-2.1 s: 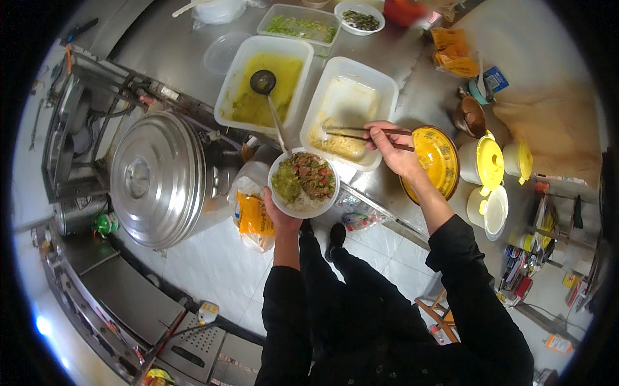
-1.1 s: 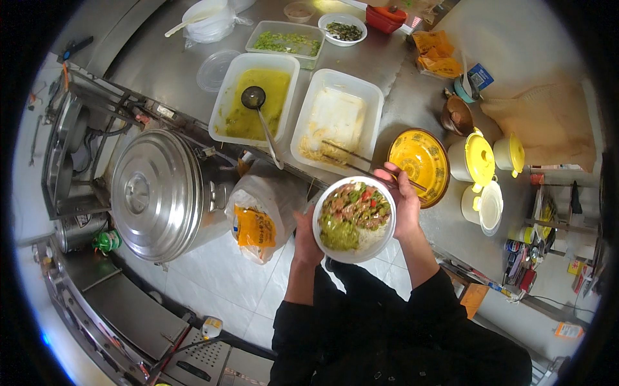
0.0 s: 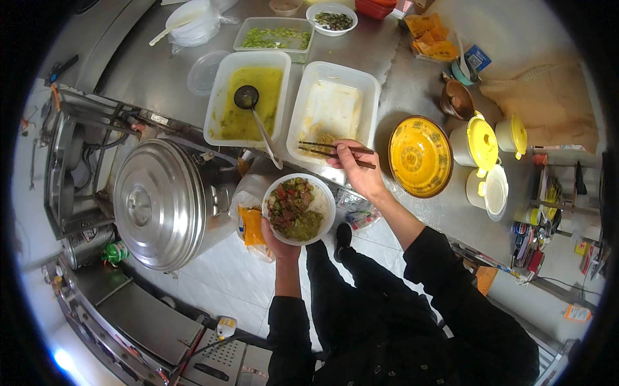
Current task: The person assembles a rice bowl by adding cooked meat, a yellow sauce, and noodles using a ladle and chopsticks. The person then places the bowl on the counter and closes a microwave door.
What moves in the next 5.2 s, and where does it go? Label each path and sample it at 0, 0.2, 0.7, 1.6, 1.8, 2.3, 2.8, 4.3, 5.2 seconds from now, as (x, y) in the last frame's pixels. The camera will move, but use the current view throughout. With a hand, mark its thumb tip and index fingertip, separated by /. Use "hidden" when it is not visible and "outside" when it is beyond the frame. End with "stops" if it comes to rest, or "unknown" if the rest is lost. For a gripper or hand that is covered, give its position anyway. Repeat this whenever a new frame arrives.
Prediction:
white bowl of rice and toppings: (299, 208) (295, 200) (291, 193) (289, 188) (288, 188) (287, 188) hidden (288, 186) (288, 187)
pair of dark wooden chopsticks: (338, 152) (350, 148) (354, 139) (372, 140) (361, 163) (361, 168) (367, 172) (350, 138) (357, 145)
pale yellow noodles: (323, 144) (323, 144) (323, 144) (323, 144) (323, 144) (323, 144) (323, 144) (311, 149) (310, 151)
left hand: (261, 219)/(276, 197) (260, 211)/(274, 191) (257, 202)/(272, 184) (252, 198)/(268, 180) stops
right hand: (339, 146)/(333, 149) (357, 139)/(349, 143) (357, 140)/(352, 136) (370, 145)/(369, 136) (363, 166)/(360, 156) (358, 175)/(359, 165) (363, 172)/(364, 163) (360, 127)/(349, 130) (363, 134)/(351, 136)

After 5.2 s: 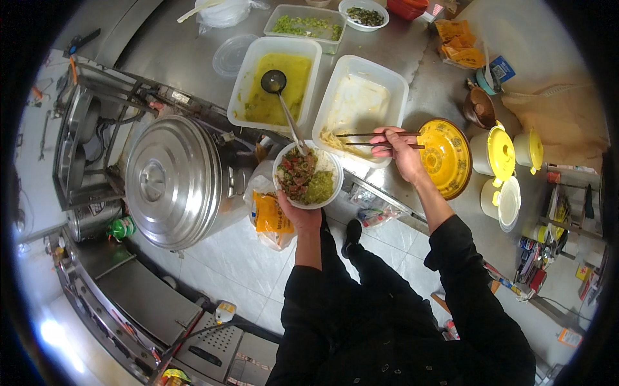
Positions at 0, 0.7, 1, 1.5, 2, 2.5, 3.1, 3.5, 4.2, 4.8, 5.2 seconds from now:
pair of dark wooden chopsticks: (381, 140) (367, 164) (402, 151) (373, 149) (372, 136) (381, 146) (390, 149) (377, 134) (382, 159) (374, 130) (372, 128)
pale yellow noodles: (335, 141) (328, 156) (333, 153) (330, 150) (327, 152) (329, 151) (327, 155) stops
right hand: (389, 129)/(376, 131) (391, 159)/(378, 156) (409, 150)/(401, 145) (380, 145)/(371, 141) (386, 127)/(373, 129) (399, 142)/(383, 140) (394, 140)/(385, 143) (389, 129)/(376, 130) (402, 151)/(386, 147) (386, 123)/(373, 125) (386, 120)/(373, 123)

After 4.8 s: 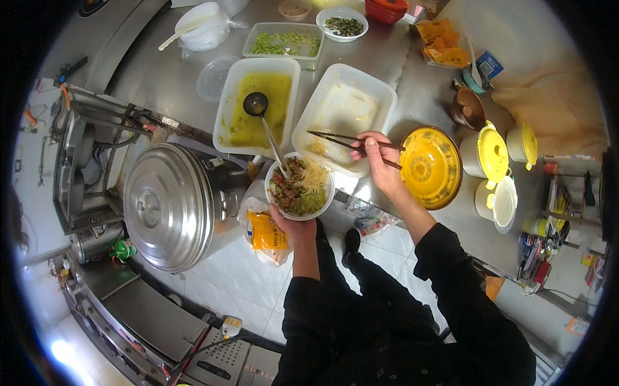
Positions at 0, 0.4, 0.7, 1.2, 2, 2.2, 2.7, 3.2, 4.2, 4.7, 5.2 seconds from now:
pair of dark wooden chopsticks: (357, 146) (355, 144) (355, 147) (380, 156) (362, 149) (352, 150) (383, 137) (358, 152) (354, 140) (365, 164) (356, 152)
right hand: (368, 138)/(356, 141) (368, 135)/(356, 139) (362, 137)/(352, 141) (381, 151)/(376, 151) (366, 145)/(358, 141) (361, 143)/(352, 142) (382, 140)/(380, 133) (368, 146)/(358, 146) (363, 128)/(351, 133) (383, 151)/(367, 153) (375, 144)/(360, 145)

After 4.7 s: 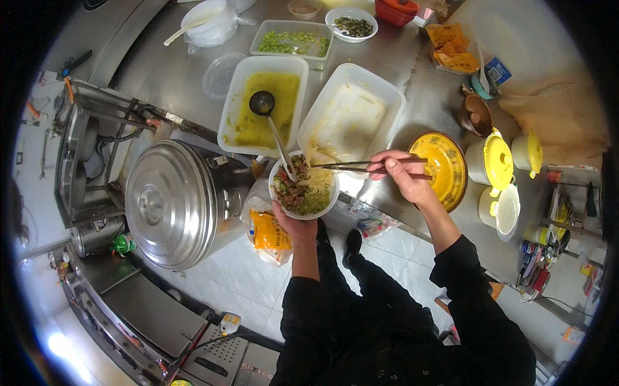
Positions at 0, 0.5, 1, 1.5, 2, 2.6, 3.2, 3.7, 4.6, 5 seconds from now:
white bowl of rice and toppings: (304, 185) (303, 184) (303, 185) (303, 186) (304, 185) (304, 185) (305, 186) (306, 186) (306, 198) (311, 209)
pair of dark wooden chopsticks: (371, 168) (362, 155) (371, 153) (374, 169) (377, 163) (375, 168) (367, 188) (367, 206) (373, 216) (380, 218)
pale yellow noodles: (320, 175) (320, 174) (319, 175) (317, 176) (317, 175) (317, 175) (319, 177) (320, 174) (320, 189) (326, 200)
left hand: (272, 201)/(284, 178) (272, 199)/(285, 177) (272, 200)/(284, 178) (272, 202)/(284, 179) (272, 201)/(286, 178) (271, 203)/(284, 179) (273, 202)/(286, 180) (274, 202)/(286, 180) (275, 214)/(285, 192) (278, 229)/(289, 204)
right hand: (390, 156)/(374, 157) (383, 148)/(366, 149) (383, 152)/(371, 148) (390, 167)/(374, 163) (385, 157)/(373, 164) (389, 169)/(375, 163) (388, 189)/(374, 181) (380, 210)/(370, 200) (394, 218)/(382, 208) (403, 221)/(389, 210)

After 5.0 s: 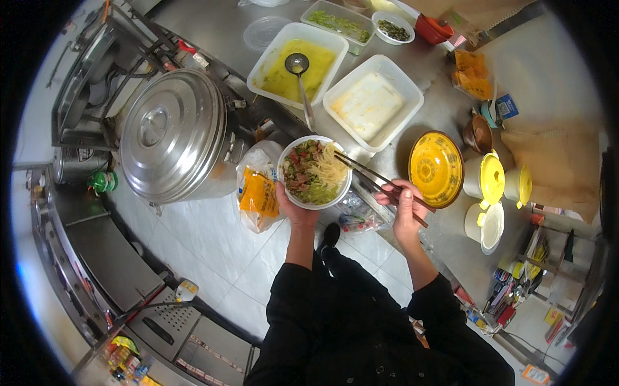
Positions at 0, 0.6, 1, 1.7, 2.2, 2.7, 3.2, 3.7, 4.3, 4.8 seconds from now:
white bowl of rice and toppings: (314, 172) (310, 184) (311, 187) (313, 191) (320, 191) (328, 193) (332, 197) (326, 197) (330, 199) (324, 193)
pair of dark wooden chopsticks: (384, 186) (394, 220) (402, 224) (408, 233) (411, 240) (408, 237) (404, 221) (413, 230) (412, 230) (428, 255)
pale yellow noodles: (331, 166) (326, 173) (328, 176) (333, 181) (341, 182) (349, 184) (353, 192) (347, 190) (351, 191) (345, 185)
left hand: (277, 182)/(293, 161) (271, 201)/(284, 175) unknown
right hand: (406, 192)/(394, 181) (420, 229)/(406, 215) (422, 238)/(409, 220) (425, 251)/(416, 235) (428, 256)/(419, 240) (430, 249)/(416, 234) (417, 232)/(406, 216) (426, 241)/(416, 223) (425, 243)/(416, 227) (444, 268)/(434, 249)

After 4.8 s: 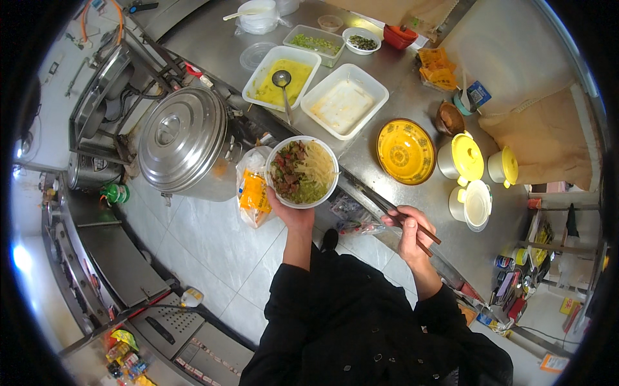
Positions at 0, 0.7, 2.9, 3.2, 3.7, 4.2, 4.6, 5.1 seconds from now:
white bowl of rice and toppings: (302, 172) (308, 173) (444, 254) (457, 244) (469, 243) stops
pair of dark wooden chopsticks: (393, 212) (399, 205) (420, 172) stops
clear round plastic lid: (477, 206) (477, 206) (477, 206) (477, 206) (480, 203) (472, 268) (472, 251) (467, 244)
pale yellow noodles: (318, 164) (324, 166) (453, 259) (465, 247) (474, 240) (474, 240) hidden hidden
left hand: (268, 187)/(280, 164) (272, 186)/(287, 164) (393, 234)/(391, 232) (435, 223)/(432, 221) (460, 211)/(468, 208) (465, 258)/(465, 253) (467, 243)/(461, 247) (457, 232)/(450, 233)
right hand: (408, 220)/(398, 207) (419, 211)/(408, 200) (433, 271)/(433, 260) (452, 258)/(450, 252) (463, 269)/(461, 265) (480, 275)/(474, 269) (480, 250)/(476, 249) (477, 238)/(475, 238)

